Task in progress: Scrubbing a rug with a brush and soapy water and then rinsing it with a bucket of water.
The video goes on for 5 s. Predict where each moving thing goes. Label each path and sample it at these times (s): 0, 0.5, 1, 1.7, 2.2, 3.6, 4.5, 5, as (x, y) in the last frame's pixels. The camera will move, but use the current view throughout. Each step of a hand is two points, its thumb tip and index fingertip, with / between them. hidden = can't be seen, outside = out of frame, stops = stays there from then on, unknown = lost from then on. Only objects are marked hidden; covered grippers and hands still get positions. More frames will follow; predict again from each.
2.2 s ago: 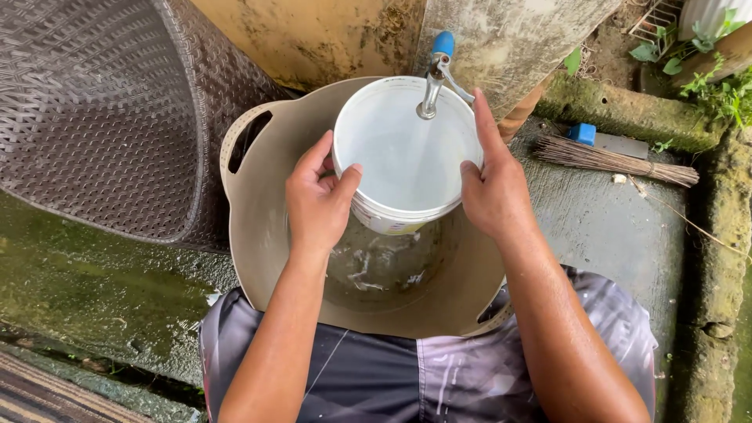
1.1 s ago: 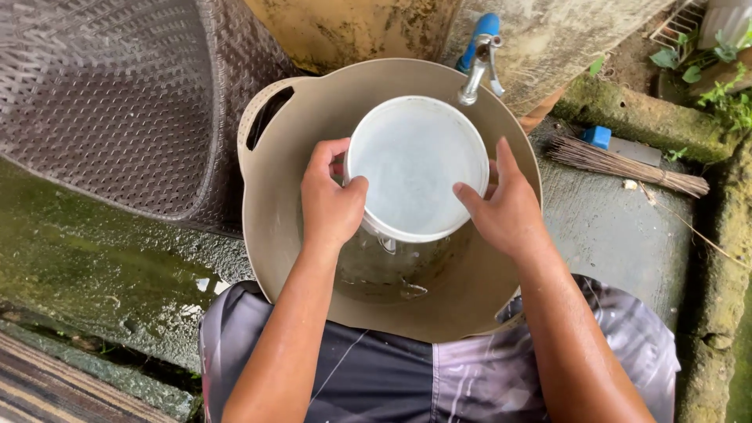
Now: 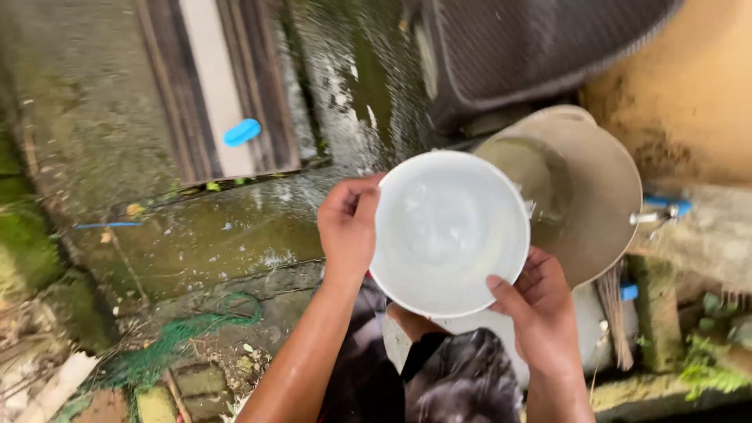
white plastic bucket: (448, 235) (236, 127) outside outside outside outside outside (103, 109)
left hand: (373, 186)/(379, 186) (184, 111)/(206, 100) outside outside outside outside outside (120, 130)/(125, 133)
right hand: (497, 279)/(514, 254) (184, 167)/(234, 124) outside outside outside (105, 56)/(113, 67) (6, 93)/(6, 51) (189, 102)/(184, 91)

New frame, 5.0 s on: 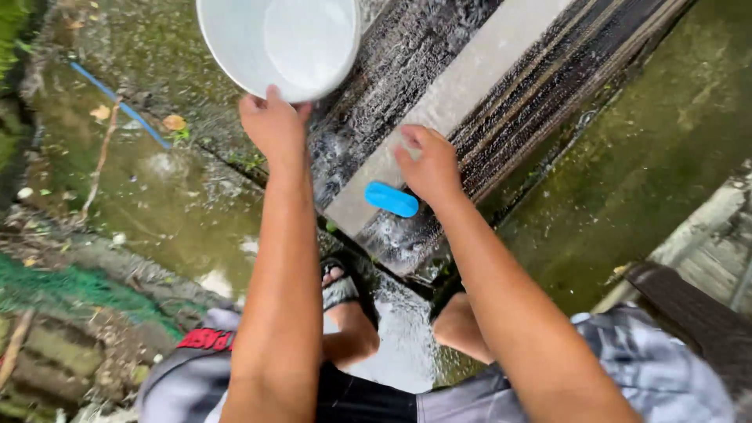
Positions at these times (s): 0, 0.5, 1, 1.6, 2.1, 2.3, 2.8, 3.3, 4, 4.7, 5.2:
blue scrub brush: (391, 200) (388, 176) (438, 79) (397, 101) (365, 119) (445, 39) (418, 43) (393, 47) (409, 118) (388, 137) (374, 151)
left hand: (271, 85)/(271, 87) (304, 79)/(268, 82) (397, 137)/(389, 115) (387, 120)/(381, 97) (368, 129)/(359, 105) (369, 132)/(357, 110) (362, 139)/(350, 115) (349, 137)/(337, 114) (413, 125)/(407, 100) (413, 118)/(410, 92) (369, 133)/(357, 112)
right hand: (396, 149)/(404, 128) (397, 185)/(399, 174) (438, 103)/(456, 69) (389, 132)/(393, 98) (370, 130)/(363, 109) (437, 53)/(462, 20) (410, 60)/(425, 32) (391, 62)/(407, 32) (417, 130)/(420, 115) (392, 168)/(397, 153) (368, 164)/(371, 149)

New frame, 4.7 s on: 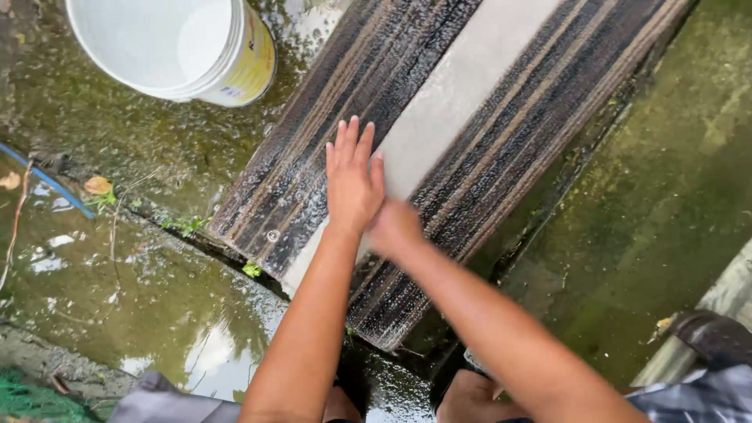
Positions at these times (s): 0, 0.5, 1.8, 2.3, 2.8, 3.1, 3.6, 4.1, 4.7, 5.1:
blue scrub brush: (354, 181) (337, 199) (281, 130) (346, 100) (382, 114) (308, 204) (389, 124) (410, 95) (392, 95) (355, 83)
left hand: (377, 156)/(370, 126) (324, 179)/(307, 155) (249, 269)/(221, 249) (246, 226)/(215, 201) (316, 182)/(296, 156) (349, 172)/(334, 142) (363, 180)/(351, 148) (349, 171)/(336, 145) (384, 157)/(345, 98) (383, 150)/(347, 95)
right hand: (361, 219)/(367, 199) (332, 216)/(336, 197) (281, 159)/(284, 119) (335, 135)/(343, 96) (377, 137)/(396, 96) (325, 211)/(356, 170) (391, 147)/(401, 120) (406, 118)/(423, 83) (386, 114)/(402, 77) (365, 92)/(385, 50)

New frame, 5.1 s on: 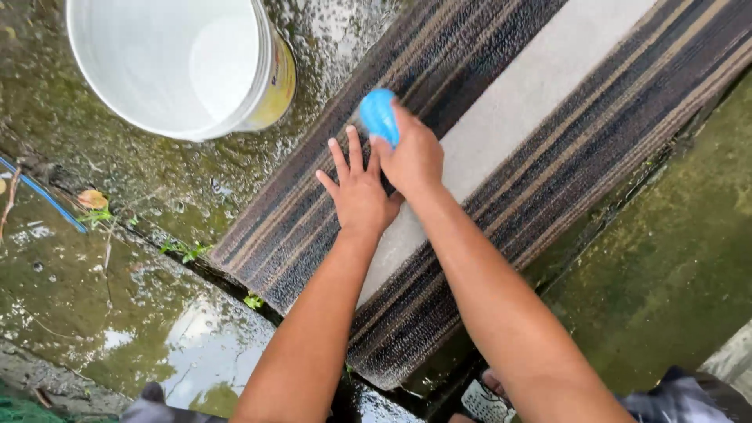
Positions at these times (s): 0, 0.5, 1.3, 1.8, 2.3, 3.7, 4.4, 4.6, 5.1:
blue scrub brush: (381, 118) (366, 95) (311, 163) (280, 200) hidden (472, 154) (324, 218) (299, 225) (253, 248)
left hand: (405, 195)/(371, 132) (397, 191)/(367, 133) (328, 217)/(327, 211) (286, 254)/(278, 239) (301, 249)/(288, 227) (377, 229)/(364, 201) (291, 254)/(278, 232) (251, 257)/(239, 234) (227, 290)/(210, 270)
right hand: (390, 127)/(417, 86) (369, 116)/(382, 70) (323, 176)/(330, 126) (302, 212)/(279, 189) (312, 243)/(319, 239) (467, 177)/(493, 143) (324, 241)/(335, 204) (301, 244)/(309, 205) (260, 265)/(258, 228)

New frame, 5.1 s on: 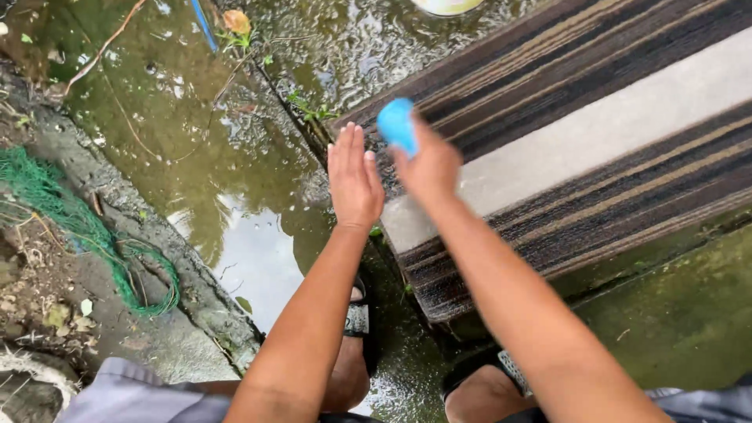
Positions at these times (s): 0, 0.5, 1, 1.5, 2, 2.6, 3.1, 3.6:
blue scrub brush: (398, 127) (359, 131) (385, 180) (472, 153) (534, 151) (617, 148) (633, 178) (589, 220)
left hand: (368, 153)/(357, 128) (325, 168)/(309, 147) (367, 144)/(352, 116) (490, 154)/(484, 112) (548, 140)/(550, 96) (619, 159)/(633, 123) (643, 182)/(657, 147) (646, 180)/(662, 149)
right hand: (394, 147)/(416, 107) (353, 151)/(372, 110) (381, 195)/(385, 165) (469, 158)/(475, 142) (493, 176)/(504, 157) (608, 159)/(637, 135) (620, 189)/(649, 164) (575, 226)/(590, 200)

